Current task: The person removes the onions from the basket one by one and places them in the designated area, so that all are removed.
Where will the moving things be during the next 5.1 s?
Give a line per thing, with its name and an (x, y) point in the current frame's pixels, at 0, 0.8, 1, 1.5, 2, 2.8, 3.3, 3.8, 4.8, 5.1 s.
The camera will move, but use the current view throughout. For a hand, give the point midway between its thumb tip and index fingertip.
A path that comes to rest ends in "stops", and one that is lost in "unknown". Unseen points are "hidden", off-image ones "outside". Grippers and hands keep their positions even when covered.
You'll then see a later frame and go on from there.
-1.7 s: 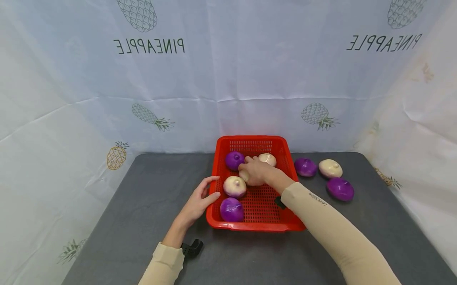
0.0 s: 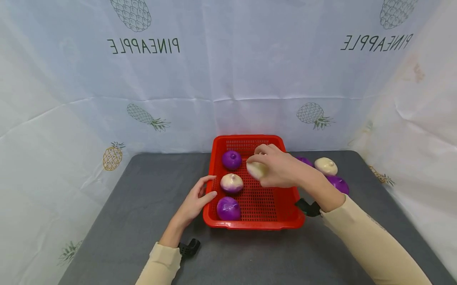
cream onion: (258, 169) (295, 164) (303, 165) (306, 176) (306, 181) (306, 185) stops
right hand: (256, 175) (293, 166) (301, 167) (303, 178) (302, 183) (304, 183) (302, 177) (291, 183) (287, 190) (287, 189)

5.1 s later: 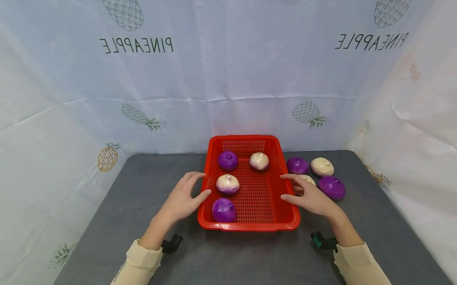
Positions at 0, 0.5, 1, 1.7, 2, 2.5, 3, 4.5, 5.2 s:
purple onion: (224, 211) (224, 211) (224, 211) (230, 207) (230, 204) (232, 204) (229, 192) (195, 159) (196, 167)
left hand: (207, 187) (219, 195) (229, 207) (234, 210) (236, 213) (237, 211) (233, 198) (198, 162) (200, 169)

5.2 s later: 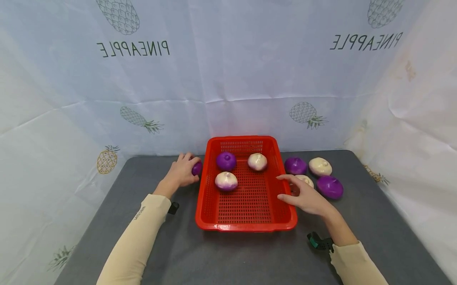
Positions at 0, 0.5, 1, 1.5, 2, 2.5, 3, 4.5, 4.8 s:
cream and purple onion: (226, 182) (226, 182) (226, 182) (226, 182) (226, 182) (227, 182) (228, 182) (223, 174) (219, 171)
left hand: (198, 170) (199, 172) (194, 164) (203, 155) (226, 169) (232, 183) (235, 186) (227, 179) (222, 176)

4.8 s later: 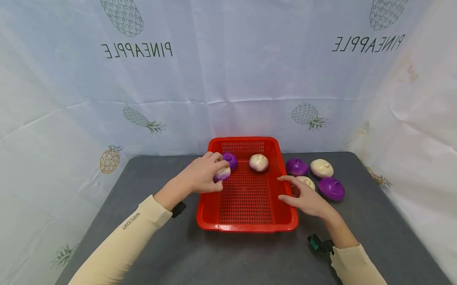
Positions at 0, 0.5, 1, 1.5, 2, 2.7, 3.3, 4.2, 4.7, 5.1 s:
cream and purple onion: (220, 172) (201, 167) (184, 164) (172, 166) (171, 169) stops
left hand: (223, 177) (203, 171) (186, 168) (176, 169) (174, 170) (177, 169) (188, 163) (230, 154) (245, 151) (253, 151)

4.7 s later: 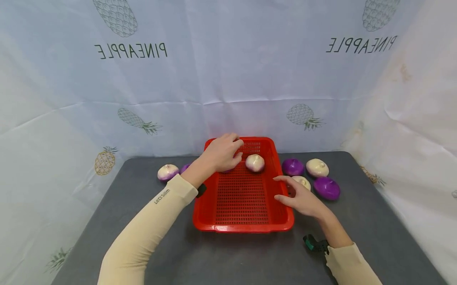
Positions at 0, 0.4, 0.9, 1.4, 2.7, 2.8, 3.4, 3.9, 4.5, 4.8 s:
cream and purple onion: (255, 163) (255, 163) (255, 163) (256, 164) (253, 161) (253, 162) (250, 166) (242, 169) (219, 168) (208, 166)
left hand: (241, 151) (249, 151) (258, 156) (264, 161) (263, 164) (263, 165) (258, 171) (248, 176) (222, 173) (212, 172)

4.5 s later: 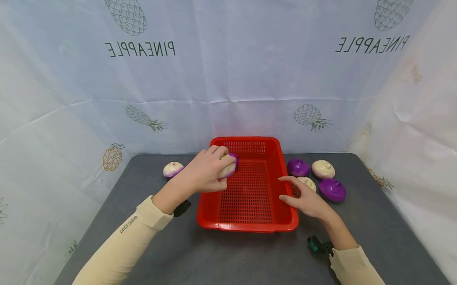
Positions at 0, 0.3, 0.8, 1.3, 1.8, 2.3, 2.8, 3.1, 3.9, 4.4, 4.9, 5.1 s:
cream and purple onion: (225, 167) (214, 165) (196, 171) (191, 182) (191, 186) (191, 188) (191, 189) (192, 189) (192, 189) (192, 189) hidden hidden
left hand: (228, 172) (218, 170) (199, 175) (196, 185) (195, 190) (198, 192) (195, 188) (193, 181) (212, 158) (226, 147) (235, 146) (238, 149)

